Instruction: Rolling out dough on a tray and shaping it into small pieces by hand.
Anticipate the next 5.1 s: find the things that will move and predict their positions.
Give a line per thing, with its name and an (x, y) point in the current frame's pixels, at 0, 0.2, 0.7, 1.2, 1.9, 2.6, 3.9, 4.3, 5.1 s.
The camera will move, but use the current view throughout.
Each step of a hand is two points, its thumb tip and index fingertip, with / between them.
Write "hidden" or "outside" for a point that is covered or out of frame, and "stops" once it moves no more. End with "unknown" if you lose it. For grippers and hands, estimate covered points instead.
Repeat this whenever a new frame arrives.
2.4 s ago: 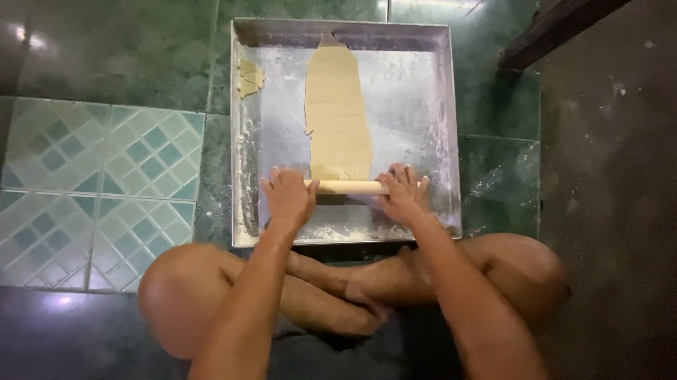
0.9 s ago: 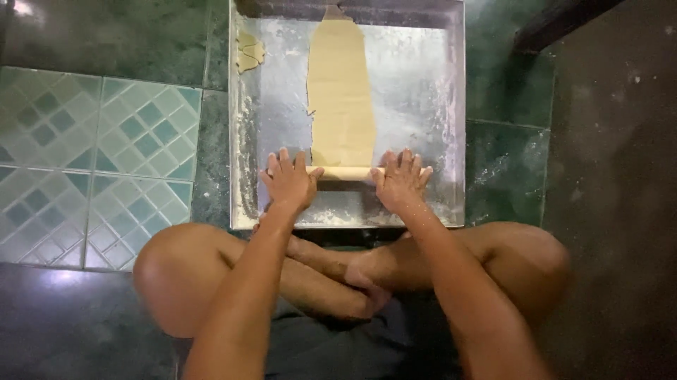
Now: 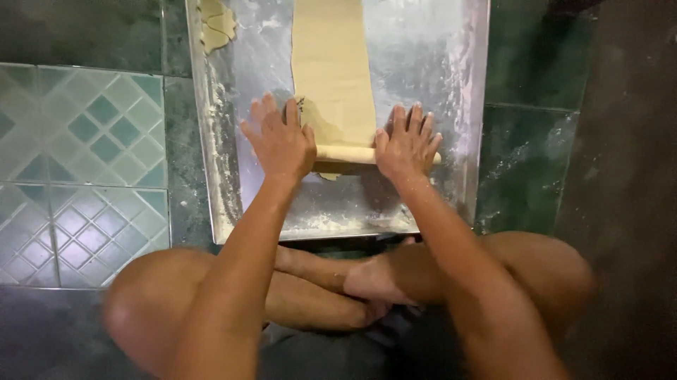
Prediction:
wooden rolling pin: (347, 154) (346, 156) (344, 179) (344, 183) (341, 141) (344, 155) (343, 137) (352, 179) (346, 141)
left hand: (306, 126)/(291, 101) (306, 129)/(292, 105) (311, 175)/(292, 157) (309, 182)/(279, 164) (300, 100)/(271, 79) (308, 126)/(282, 105) (306, 103)/(278, 85) (319, 180)/(292, 163) (331, 120)/(303, 97)
right hand: (381, 133)/(399, 111) (381, 135)/(396, 113) (380, 176)/(393, 159) (378, 183)/(392, 163) (371, 103)/(393, 77) (370, 127)/(391, 107) (374, 105)/(396, 81) (384, 168)/(401, 148) (352, 117)/(373, 91)

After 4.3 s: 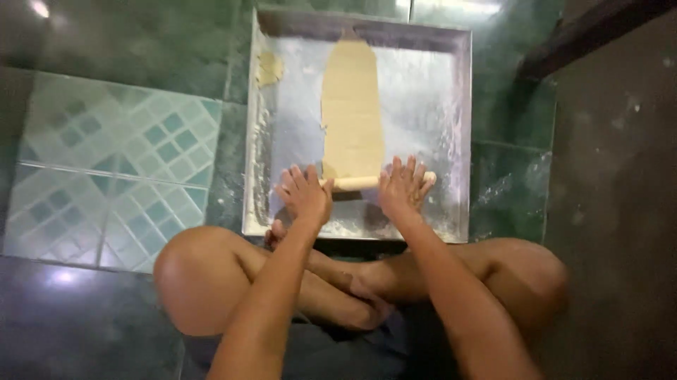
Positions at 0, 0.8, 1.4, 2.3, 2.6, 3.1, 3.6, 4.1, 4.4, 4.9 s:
wooden rolling pin: (358, 183) (354, 151) (353, 122) (357, 141) (356, 126) (356, 106) (356, 133) (357, 170) (360, 164) (361, 126)
left hand: (330, 183)/(309, 167) (343, 134)/(323, 115) (343, 81)/(325, 63) (349, 148)/(331, 125) (347, 112)/(332, 96) (346, 70)/(331, 52) (349, 132)/(333, 112) (343, 182)/(319, 158) (342, 157)/(320, 137) (343, 83)/(321, 61)
right hand: (384, 174)/(399, 159) (360, 133)/(377, 114) (356, 81)/(371, 62) (362, 151)/(381, 128) (362, 114)/(379, 94) (364, 72)/(384, 55) (369, 128)/(378, 115) (375, 182)/(389, 164) (378, 164)/(394, 145) (372, 85)/(393, 66)

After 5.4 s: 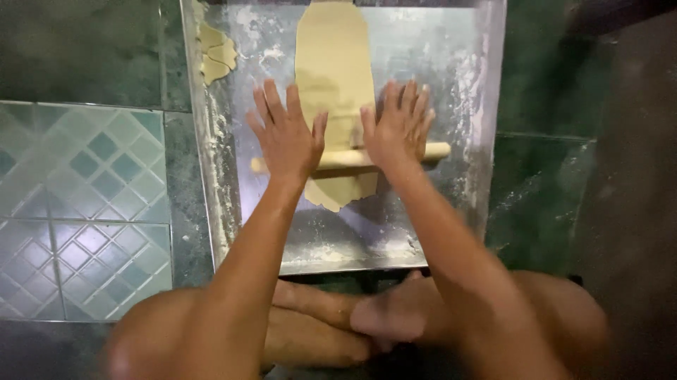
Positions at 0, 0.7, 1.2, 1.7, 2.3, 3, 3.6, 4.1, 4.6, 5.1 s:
wooden rolling pin: (349, 158) (353, 213) (347, 178) (342, 147) (349, 195) (354, 176) (354, 135) (354, 183) (353, 196) (344, 160)
left hand: (326, 115)/(291, 86) (329, 219)/(299, 199) (315, 151)/(287, 131) (310, 90)/(283, 71) (331, 192)/(297, 165) (342, 160)/(313, 132) (342, 72)/(311, 48) (340, 168)/(313, 146) (317, 209)/(294, 193) (328, 161)/(293, 133)
right hand: (364, 111)/(392, 85) (367, 213)/(384, 184) (346, 149)/(371, 120) (342, 94)/(362, 59) (349, 189)/(370, 165) (370, 160)/(395, 136) (374, 79)/(399, 54) (370, 169)/(386, 152) (375, 212)/(393, 181) (351, 156)/(372, 122)

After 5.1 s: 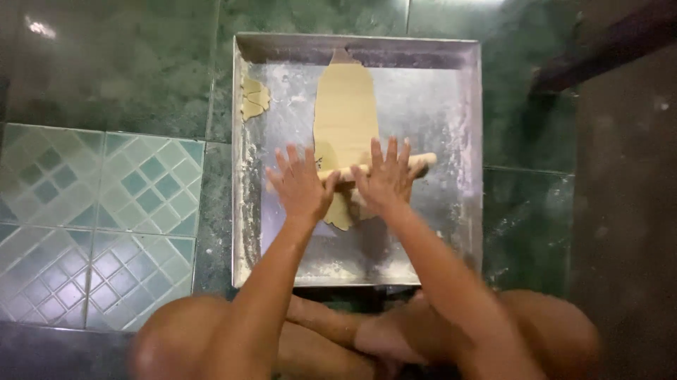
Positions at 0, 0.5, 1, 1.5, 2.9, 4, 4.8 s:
wooden rolling pin: (351, 173) (345, 139) (348, 173) (351, 209) (360, 224) (365, 186) (356, 205)
left hand: (337, 173)/(308, 150) (327, 101)/(303, 85) (338, 174)/(316, 156) (313, 206)/(298, 193) (331, 216)/(303, 197) (348, 148)/(330, 129) (354, 216)/(336, 190)
right hand: (357, 170)/(376, 142) (349, 97)/(375, 76) (355, 172)/(372, 153) (373, 219)/(383, 205) (376, 216)/(392, 193) (381, 146)/(400, 129) (368, 211)/(386, 188)

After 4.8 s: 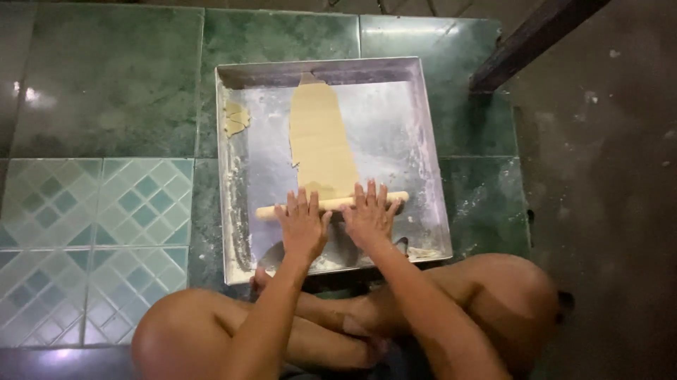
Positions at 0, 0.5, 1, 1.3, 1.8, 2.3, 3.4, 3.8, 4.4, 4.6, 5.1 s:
wooden rolling pin: (333, 205) (329, 172) (329, 161) (333, 189) (336, 199) (324, 156) (337, 192) (342, 196) (335, 197) (338, 205) (339, 209)
left hand: (332, 215)/(313, 194) (321, 148)/(300, 129) (318, 129)/(298, 114) (327, 182)/(308, 167) (304, 209)/(281, 191) (291, 126)/(264, 107) (309, 213)/(287, 191) (307, 193)/(285, 177) (299, 187)/(284, 171) (302, 206)/(288, 192) (311, 207)/(292, 191)
right hand: (345, 209)/(359, 187) (335, 144)/(352, 125) (335, 125)/(349, 106) (345, 176)/(354, 159) (375, 198)/(387, 178) (359, 123)/(377, 104) (376, 196)/(388, 178) (379, 183)/(387, 170) (375, 179)/(382, 166) (379, 196)/(388, 184) (381, 204)/(388, 194)

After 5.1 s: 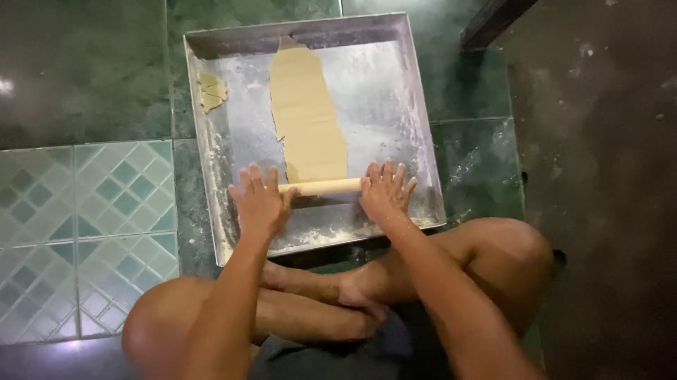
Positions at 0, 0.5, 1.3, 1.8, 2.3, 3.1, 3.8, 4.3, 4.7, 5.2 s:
wooden rolling pin: (323, 187) (323, 157) (329, 189) (350, 221) (349, 221) (335, 230) stops
small metal cookie cutter: hidden hidden hidden hidden hidden (354, 197) (334, 204) (331, 202) (337, 182) (335, 180)
left hand: (293, 186)/(272, 171) (294, 128)/(269, 108) (294, 187)/(275, 175) (312, 236)/(305, 223) (305, 234)/(304, 227) (308, 233)/(301, 226) (319, 225)/(312, 214) (321, 218)/(315, 208) (319, 209)/(315, 201) (327, 192)/(324, 186)
right hand: (367, 180)/(373, 169) (361, 130)/(377, 114) (369, 171)/(375, 164) (405, 200)/(411, 196) (398, 211)/(414, 205) (362, 205)/(366, 189) (350, 193)/(353, 190) (347, 193)/(347, 194) (353, 176)/(352, 175) (351, 183)/(349, 180)

